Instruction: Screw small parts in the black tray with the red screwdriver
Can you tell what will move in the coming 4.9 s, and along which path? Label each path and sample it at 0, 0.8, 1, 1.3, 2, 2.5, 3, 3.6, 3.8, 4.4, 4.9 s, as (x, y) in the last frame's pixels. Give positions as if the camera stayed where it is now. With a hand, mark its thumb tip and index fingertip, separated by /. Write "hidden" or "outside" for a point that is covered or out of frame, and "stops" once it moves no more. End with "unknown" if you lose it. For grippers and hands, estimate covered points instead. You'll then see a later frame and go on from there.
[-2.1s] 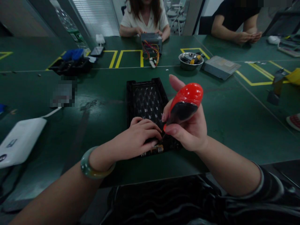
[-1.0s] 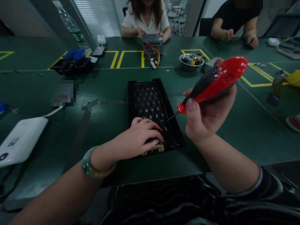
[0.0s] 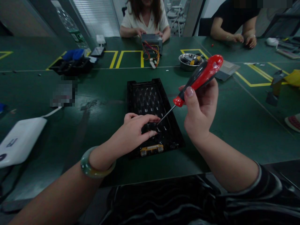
red and black screwdriver: (194, 85) (202, 83) (204, 83) (205, 84) (175, 95) (175, 93) (180, 91) (214, 99) (207, 104) (189, 107) (189, 99)
left hand: (155, 131)/(159, 121) (156, 128)/(159, 126) (155, 128)/(159, 125) (154, 126)/(159, 121) (157, 131)/(159, 128) (166, 144)/(170, 143) (164, 141)/(167, 143) (165, 146)/(166, 143) stops
right hand: (190, 92)/(201, 72) (194, 96)/(212, 67) (197, 95)/(211, 70) (197, 96)/(217, 74) (167, 109)/(180, 83) (170, 106)/(180, 79) (173, 105)/(186, 77) (209, 116)/(219, 77) (193, 126)/(210, 85) (179, 134)/(184, 90) (187, 117)/(175, 86)

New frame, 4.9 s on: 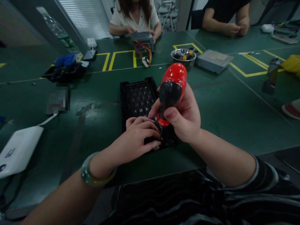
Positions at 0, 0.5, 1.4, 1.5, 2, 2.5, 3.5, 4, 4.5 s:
red and black screwdriver: (171, 96) (171, 89) (166, 98) (165, 97) (164, 93) (194, 75) (140, 118) (135, 110) (145, 114)
left hand: (159, 143)/(159, 141) (160, 143)/(159, 141) (160, 143)/(162, 139) (160, 143)/(161, 140) (160, 144)/(160, 141) (159, 145)/(162, 141) (148, 123)/(147, 100) (142, 117)/(142, 104) (148, 121)/(145, 109)
right hand: (168, 113)/(158, 83) (162, 103)/(158, 82) (169, 109)/(153, 102) (171, 104)/(146, 102) (169, 100)/(150, 96) (205, 71)/(183, 69) (147, 111)/(139, 109) (157, 104)/(156, 92) (161, 106)/(162, 99)

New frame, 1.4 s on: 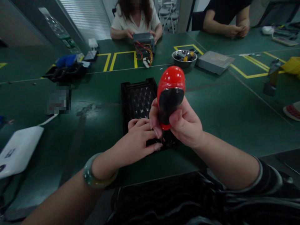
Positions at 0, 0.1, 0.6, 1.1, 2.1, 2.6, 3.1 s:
red and black screwdriver: (170, 99) (169, 98) (167, 94) (197, 76) (142, 119) (137, 110) (146, 115)
small green and tan circuit board: (155, 148) (155, 148) (155, 148) (155, 148) (149, 150) stops
left hand: (161, 145)/(163, 140) (161, 145)/(163, 141) (162, 145)/(162, 142) (161, 146)/(163, 142) (150, 124)/(149, 101) (144, 118)/(144, 104) (150, 122)/(146, 110)
right hand: (173, 111)/(156, 103) (175, 106)/(149, 103) (173, 102)/(153, 98) (209, 72)/(186, 71) (149, 112)/(141, 110) (159, 105)/(157, 93) (162, 107)/(163, 100)

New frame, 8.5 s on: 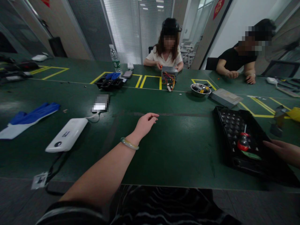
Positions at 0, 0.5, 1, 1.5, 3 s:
black plastic tray: hidden (174, 127) (167, 127) stops
small green and tan circuit board: (252, 156) (252, 156) (252, 156) hidden (165, 143)
left hand: (155, 118)/(158, 117) (155, 114)/(157, 110) (154, 117)/(156, 114) (156, 120)/(152, 110) (153, 121)/(151, 110)

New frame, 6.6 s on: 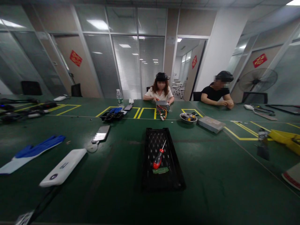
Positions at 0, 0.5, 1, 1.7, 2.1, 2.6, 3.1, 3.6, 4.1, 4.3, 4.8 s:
small green and tan circuit board: (161, 171) (161, 171) (161, 171) (157, 173) (157, 175) (155, 183) (161, 158) (158, 156) (154, 162) (154, 161) (157, 182)

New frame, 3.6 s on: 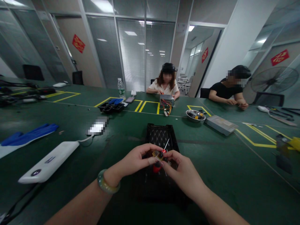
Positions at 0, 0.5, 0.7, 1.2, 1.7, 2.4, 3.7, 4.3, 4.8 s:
small green and tan circuit board: (160, 157) (154, 163) (155, 162) (157, 188) (154, 195) (154, 195) (151, 194) (150, 195) (157, 195)
left hand: (157, 160)/(162, 150) (158, 158)/(163, 148) (158, 157)/(160, 144) (153, 147)/(156, 143) (153, 149)/(156, 144) (153, 150)/(157, 145) (150, 145)/(154, 141) (151, 147)/(154, 142) (152, 148)/(155, 143)
right hand: (161, 163)/(160, 160) (156, 169)/(160, 166) (160, 169)/(158, 155) (163, 193)/(164, 187) (160, 191)/(158, 192) (164, 190)/(161, 193) (160, 194)/(151, 196) (159, 194)/(149, 196) (167, 161)/(156, 157)

